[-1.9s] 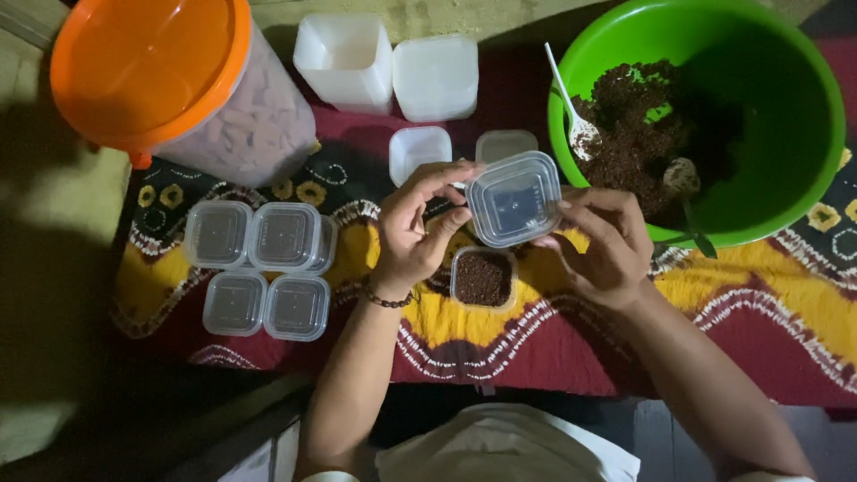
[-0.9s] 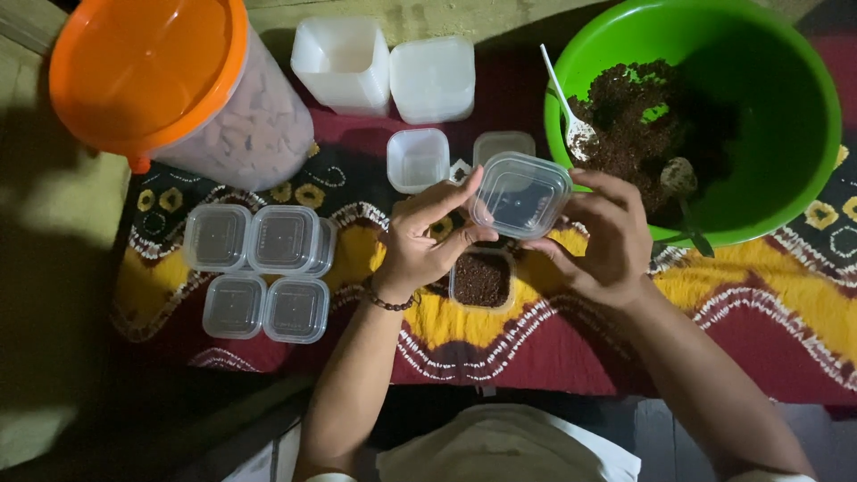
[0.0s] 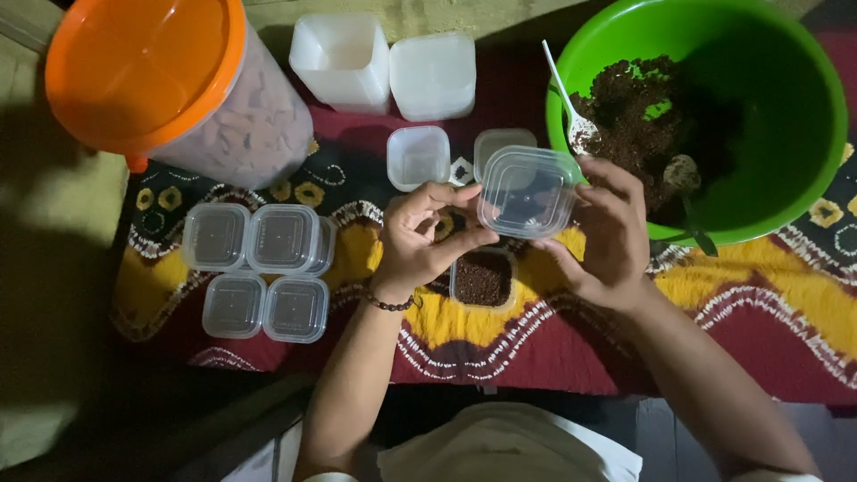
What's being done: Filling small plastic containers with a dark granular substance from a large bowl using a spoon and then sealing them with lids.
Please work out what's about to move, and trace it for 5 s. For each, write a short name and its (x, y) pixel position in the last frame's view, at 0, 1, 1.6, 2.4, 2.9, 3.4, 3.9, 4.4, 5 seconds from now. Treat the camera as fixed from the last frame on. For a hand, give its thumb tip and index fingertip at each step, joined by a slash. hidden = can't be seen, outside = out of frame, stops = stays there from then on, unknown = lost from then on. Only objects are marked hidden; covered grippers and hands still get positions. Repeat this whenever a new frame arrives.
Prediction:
clear square plastic lid: (530, 193) (525, 224) (524, 228) (501, 236) (529, 207) (506, 231) (505, 237) (511, 247) (513, 254)
left hand: (491, 232)/(480, 189) (487, 226)/(493, 182) (488, 228)/(493, 186) (478, 200)/(488, 179) (493, 229)/(492, 186) (468, 215)/(470, 200) (469, 216)/(471, 202) (470, 225)/(477, 208) (463, 232)/(472, 216)
right hand: (538, 236)/(579, 185) (565, 223)/(566, 196) (568, 226)/(570, 202) (527, 245)/(540, 189) (549, 231)/(581, 173) (530, 278)/(555, 183) (521, 291)/(541, 191) (535, 307)/(554, 199) (543, 310)/(555, 207)

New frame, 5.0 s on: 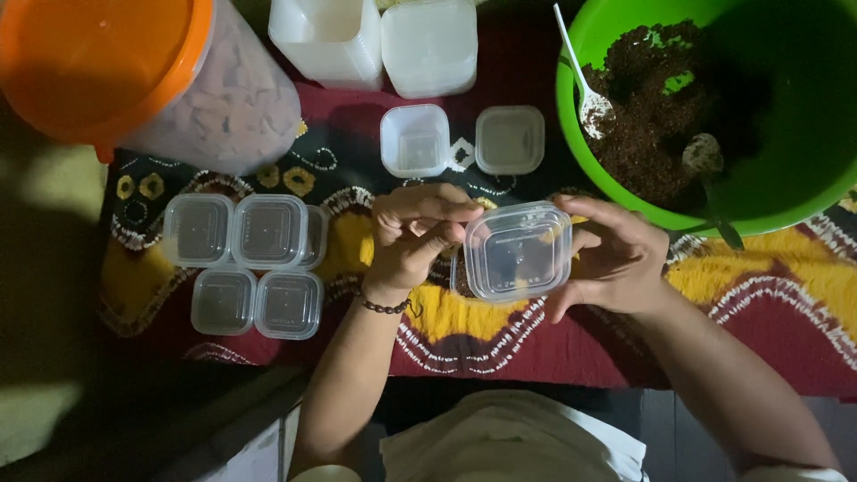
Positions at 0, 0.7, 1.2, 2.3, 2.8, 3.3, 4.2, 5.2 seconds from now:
clear square plastic lid: (518, 252) (516, 252) (510, 234) (495, 290) (482, 293) (483, 286) (482, 285) (483, 278)
left hand: (463, 230)/(473, 211) (464, 220)/(479, 209) (466, 204)/(481, 191) (477, 335)/(478, 262) (465, 328)/(471, 272) (470, 324)/(469, 274) (470, 363)/(481, 288) (465, 340)/(481, 295)
right hand: (549, 310)/(565, 198) (536, 307)/(566, 207) (515, 285)/(557, 196) (504, 329)/(530, 254) (489, 332)/(501, 268) (495, 323)/(500, 271) (510, 366)/(485, 313) (509, 325)/(495, 306)

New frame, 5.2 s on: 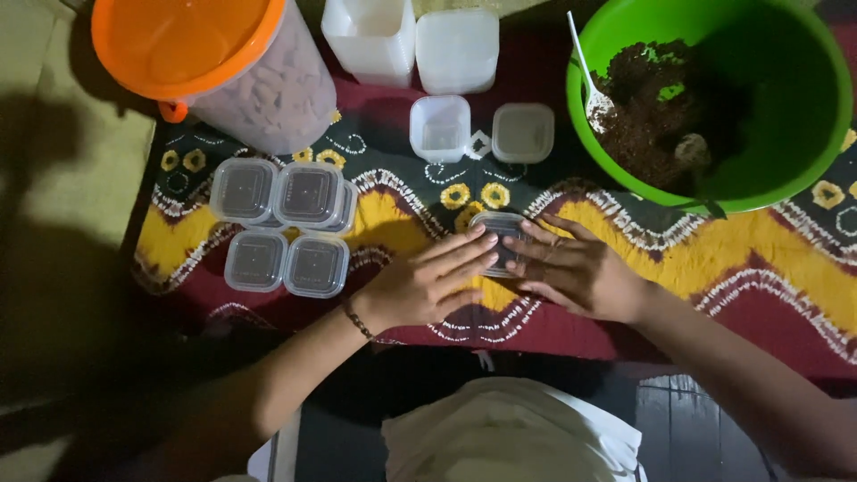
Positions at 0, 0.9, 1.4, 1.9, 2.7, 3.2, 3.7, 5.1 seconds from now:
clear square plastic lid: (499, 244) (496, 245) (497, 245) (496, 245) (490, 247) (501, 238) (538, 154) (536, 182)
small clear container of dark granules: (499, 248) (496, 249) (498, 247) (498, 249) (492, 250) (503, 242) (538, 161) (535, 190)
left hand: (481, 299)/(498, 257) (499, 276)/(495, 260) (497, 274)/(494, 260) (496, 278)/(488, 260) (483, 273)/(484, 231) (479, 233)/(483, 217) (536, 169)/(528, 132) (520, 177)/(520, 129)
right hand: (521, 289)/(509, 270) (511, 279)/(520, 259) (508, 281)/(515, 239) (503, 286)/(509, 246) (506, 257)/(502, 207) (508, 262)/(517, 221) (534, 186)/(555, 126) (535, 229)/(536, 162)

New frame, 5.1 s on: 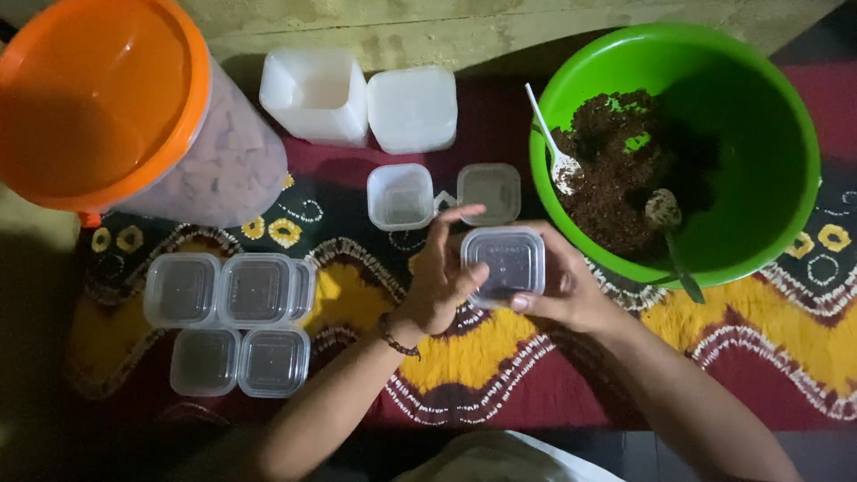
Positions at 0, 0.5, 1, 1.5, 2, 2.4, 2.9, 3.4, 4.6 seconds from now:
clear square plastic lid: (503, 264) (509, 250) (514, 253) (484, 255) (485, 255) (490, 263) (483, 244) (478, 262) (471, 263)
small clear container of dark granules: (503, 269) (509, 254) (514, 256) (483, 259) (485, 260) (490, 265) (483, 249) (478, 267) (471, 266)
left hand: (485, 271)/(482, 208) (492, 266)/(484, 235) (503, 275)/(491, 252) (457, 235)/(464, 212) (492, 260)/(478, 228) (495, 268)/(482, 216) (463, 236)/(461, 206) (474, 249)/(480, 228) (476, 249)/(473, 234)
right hand: (506, 311)/(502, 234) (538, 266)/(535, 247) (558, 245)/(533, 252) (505, 288)/(508, 212) (512, 263)/(504, 225) (532, 251)/(517, 235) (514, 275)/(520, 238) (502, 293)/(499, 230) (502, 296)/(500, 221)

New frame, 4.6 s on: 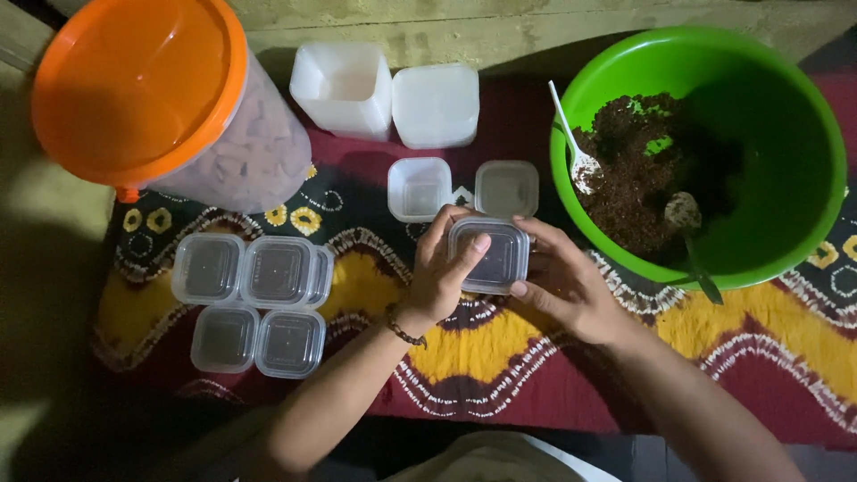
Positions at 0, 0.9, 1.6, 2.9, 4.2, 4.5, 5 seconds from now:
clear square plastic lid: (487, 254) (516, 249) (495, 245) (503, 268) (334, 391) (219, 406) (165, 370)
small clear container of dark granules: (487, 257) (513, 252) (494, 249) (503, 272) (341, 389) (229, 404) (177, 371)
left hand: (493, 239)/(490, 226) (528, 275)/(479, 198) (489, 226)/(496, 227) (505, 258)/(500, 237) (339, 439)/(298, 402) (249, 438)/(180, 415) (191, 403)/(116, 395)
right hand: (516, 289)/(518, 215) (566, 243)/(559, 217) (520, 275)/(528, 250) (535, 258)/(516, 238) (378, 410)/(372, 388) (231, 452)/(241, 427) (219, 367)/(174, 383)

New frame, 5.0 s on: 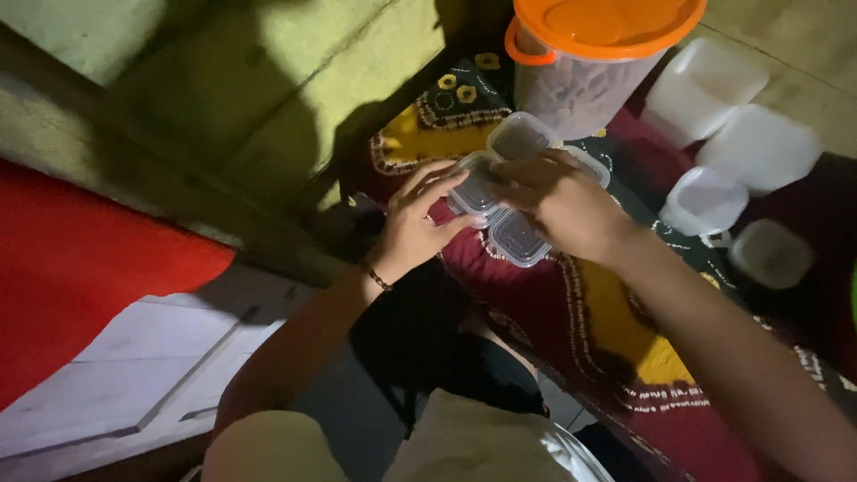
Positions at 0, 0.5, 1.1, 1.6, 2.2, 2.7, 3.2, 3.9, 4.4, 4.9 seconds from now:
small empty translucent container stack: (704, 202) (704, 202) (704, 202) (704, 202) (704, 202) (704, 202) (704, 202) (713, 201) (702, 206) (738, 248)
left hand: (480, 216)/(470, 172) (485, 217)/(468, 176) (480, 217)/(467, 176) (480, 217)/(465, 173) (477, 219)/(463, 173) (484, 223)/(455, 170) (576, 335)/(590, 315) (759, 240)/(763, 184) (724, 243)/(717, 163) (742, 278)/(774, 203)
right hand: (512, 208)/(491, 194) (515, 216)/(482, 196) (524, 214)/(488, 196) (523, 215)/(485, 192) (526, 232)/(507, 207) (515, 231)/(514, 219) (657, 335)/(663, 328) (767, 280)/(770, 270) (774, 279)/(782, 264) (775, 287)/(837, 251)

